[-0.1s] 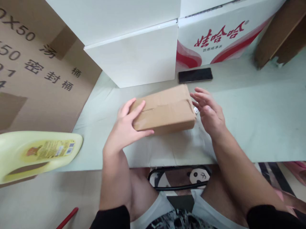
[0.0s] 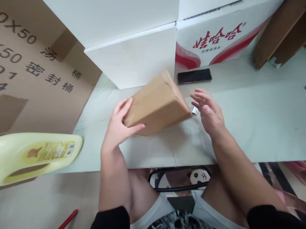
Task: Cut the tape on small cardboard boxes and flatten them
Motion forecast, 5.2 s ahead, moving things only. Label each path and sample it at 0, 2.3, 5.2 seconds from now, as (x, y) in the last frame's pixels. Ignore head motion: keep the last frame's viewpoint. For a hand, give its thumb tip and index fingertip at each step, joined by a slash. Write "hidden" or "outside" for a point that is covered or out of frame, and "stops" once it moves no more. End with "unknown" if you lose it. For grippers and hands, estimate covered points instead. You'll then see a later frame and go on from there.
small brown cardboard box: (157, 106) (176, 113) (165, 105)
left hand: (146, 126)/(135, 101) (177, 133)/(181, 121) unknown

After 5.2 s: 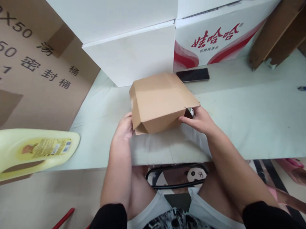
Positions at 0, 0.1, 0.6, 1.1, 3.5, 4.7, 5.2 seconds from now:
small brown cardboard box: (163, 103) (161, 101) (155, 100) (156, 101) (171, 135) hidden hidden
right hand: (177, 117)/(178, 103) (177, 115)/(181, 101) (179, 110)/(188, 100) (181, 111)/(187, 101) (195, 98)/(187, 104) unknown

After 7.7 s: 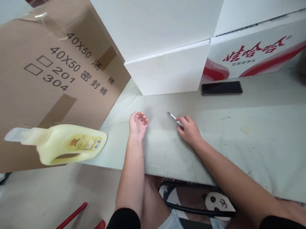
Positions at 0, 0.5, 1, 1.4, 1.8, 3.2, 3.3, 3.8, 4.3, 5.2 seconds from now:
left hand: (137, 111)/(141, 114) (134, 115)/(139, 117) (132, 115)/(137, 117) (135, 116)/(137, 118) (134, 115)/(137, 118) (141, 120)/(137, 119) stops
right hand: (180, 126)/(175, 120) (179, 125)/(177, 119) (179, 124)/(177, 120) (180, 124)/(177, 120) (179, 124)/(177, 120) (179, 124)/(177, 120) (179, 124)/(177, 120) (181, 122)/(177, 118) (183, 120)/(180, 120) (186, 119)/(184, 119)

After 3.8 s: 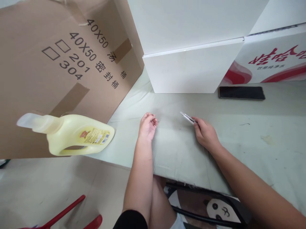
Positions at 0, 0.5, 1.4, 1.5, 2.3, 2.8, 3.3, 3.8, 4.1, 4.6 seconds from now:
white utility knife: (189, 118) (193, 116) (196, 118) (195, 115) (203, 112) (206, 114) (205, 111) (204, 111) (207, 113) (210, 111)
right hand: (194, 124)/(190, 119) (199, 121)/(194, 121) (202, 120)/(199, 121) (201, 120)/(200, 117) (203, 115)/(199, 118) (203, 115)/(201, 113) (205, 114)/(205, 113) (205, 114)/(204, 119) (209, 112)/(205, 119) (207, 113)/(203, 112)

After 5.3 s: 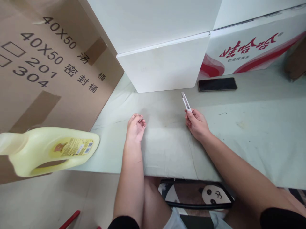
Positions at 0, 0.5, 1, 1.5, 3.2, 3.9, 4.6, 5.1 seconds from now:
white utility knife: (186, 104) (186, 106) (188, 107) (187, 105) (187, 105) (198, 104) (232, 112) (232, 112)
small brown cardboard box with torn flaps: hidden hidden hidden hidden hidden (150, 112) (199, 139) (206, 140)
right hand: (186, 110)/(186, 112) (188, 109)/(186, 113) (187, 112)/(185, 110) (186, 111)/(186, 110) (187, 109)/(184, 111) (197, 112)/(196, 109) (258, 132)/(247, 130) (284, 163)/(251, 155)

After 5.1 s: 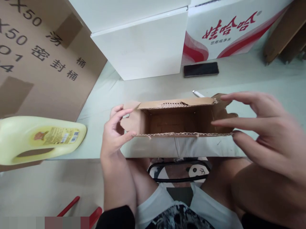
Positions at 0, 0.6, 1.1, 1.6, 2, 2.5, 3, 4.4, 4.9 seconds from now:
small brown cardboard box with torn flaps: (176, 119) (179, 122) (181, 126) (186, 132) (184, 124) (181, 116) (178, 116) (162, 116) (163, 119)
left hand: (139, 134)/(133, 111) (145, 148)/(142, 120) (147, 149)/(145, 131) (146, 154)/(141, 147) (158, 137)/(156, 122) (152, 128)/(152, 120) (140, 147)/(145, 114) (125, 114)/(131, 108) (129, 107)/(142, 115)
right hand: (232, 132)/(210, 128) (224, 130)/(201, 106) (222, 132)/(200, 112) (225, 135)/(207, 123) (209, 125)/(198, 106) (210, 112)/(198, 102) (197, 114)/(205, 90) (207, 127)/(190, 102) (193, 107)/(189, 101)

